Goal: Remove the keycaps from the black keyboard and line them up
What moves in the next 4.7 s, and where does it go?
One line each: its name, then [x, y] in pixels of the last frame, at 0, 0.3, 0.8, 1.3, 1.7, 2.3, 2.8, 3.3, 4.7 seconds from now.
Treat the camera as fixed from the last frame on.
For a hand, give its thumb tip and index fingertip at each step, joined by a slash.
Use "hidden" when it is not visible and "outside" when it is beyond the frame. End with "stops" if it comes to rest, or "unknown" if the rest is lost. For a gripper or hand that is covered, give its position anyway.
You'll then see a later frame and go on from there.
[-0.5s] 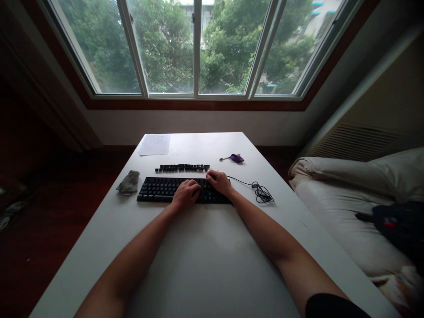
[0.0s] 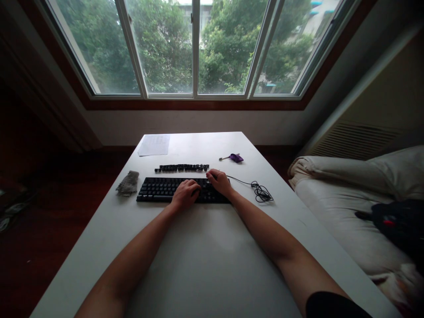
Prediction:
red keycap puller: [209, 177] [206, 177] [205, 180] [204, 181] stops
right hand: [208, 174]/[209, 179] [205, 174]/[206, 180] [204, 176]/[204, 180] [202, 179]/[202, 183] stops

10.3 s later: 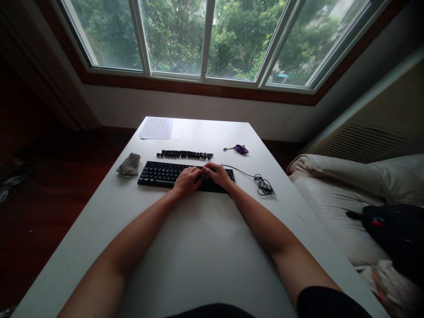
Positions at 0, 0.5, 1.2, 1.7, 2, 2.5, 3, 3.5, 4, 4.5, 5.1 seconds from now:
left hand: [201, 180]/[204, 174] [201, 179]/[203, 174] [199, 174]/[201, 169] [200, 172]/[200, 169] [198, 171]/[199, 169] [198, 169]/[198, 169] [198, 170]/[199, 170] [199, 172]/[200, 171] [200, 173]/[200, 172] stops
right hand: [204, 169]/[204, 172] [205, 168]/[204, 171] [208, 166]/[207, 168] [212, 163]/[209, 163] [211, 163]/[208, 163] stops

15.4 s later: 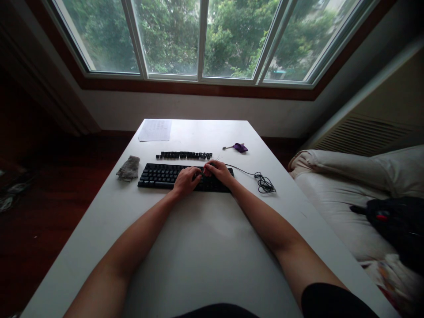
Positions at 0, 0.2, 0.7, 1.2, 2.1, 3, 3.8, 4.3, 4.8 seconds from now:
black keycap: [203, 175] [203, 175] [204, 174] [201, 170] [200, 169] [200, 170] [199, 170] stops
left hand: [201, 176]/[202, 174] [199, 174]/[201, 172] [198, 174]/[199, 170] [198, 172]/[198, 170] [198, 173]/[203, 170] [199, 173]/[202, 170] [198, 172]/[199, 169] [196, 170]/[196, 165] [196, 172]/[197, 166]

